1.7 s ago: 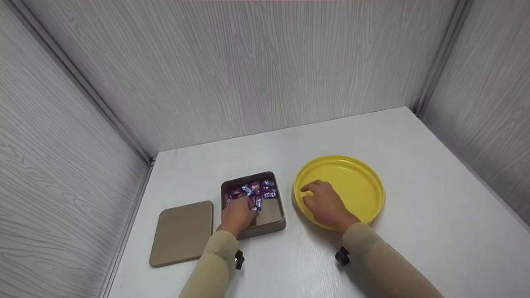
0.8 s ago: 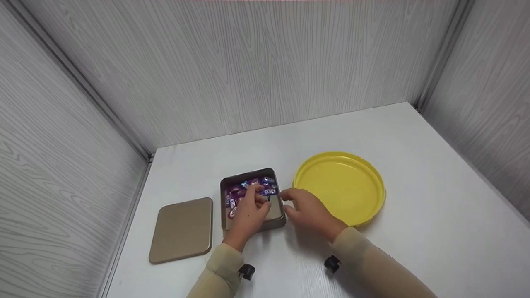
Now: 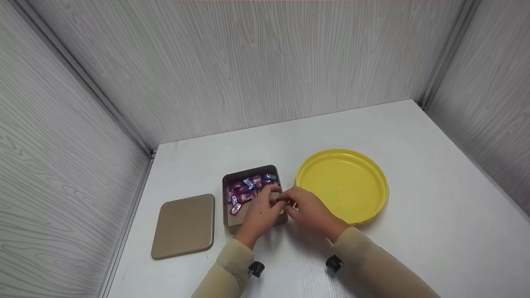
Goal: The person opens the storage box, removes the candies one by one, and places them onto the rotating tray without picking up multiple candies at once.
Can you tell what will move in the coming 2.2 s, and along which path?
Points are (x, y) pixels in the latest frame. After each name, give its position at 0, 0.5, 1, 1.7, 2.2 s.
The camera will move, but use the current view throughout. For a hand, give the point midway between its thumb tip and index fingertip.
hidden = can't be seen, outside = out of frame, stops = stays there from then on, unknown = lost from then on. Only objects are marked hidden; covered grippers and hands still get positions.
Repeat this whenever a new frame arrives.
blue wrapped candy: (279, 199) (301, 196) (338, 188) (338, 190) hidden
left hand: (279, 190) (282, 192) (270, 192) (255, 195) (245, 199)
right hand: (278, 199) (296, 193) (333, 183) (331, 184) (324, 186)

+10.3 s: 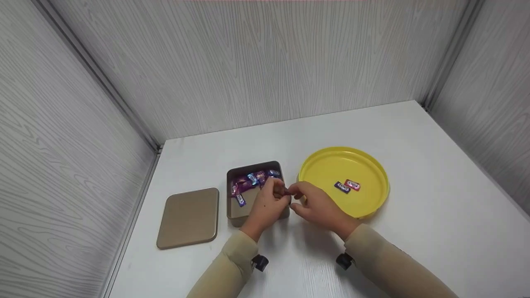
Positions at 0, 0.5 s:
purple wrapped candy: (283, 191) (294, 196)

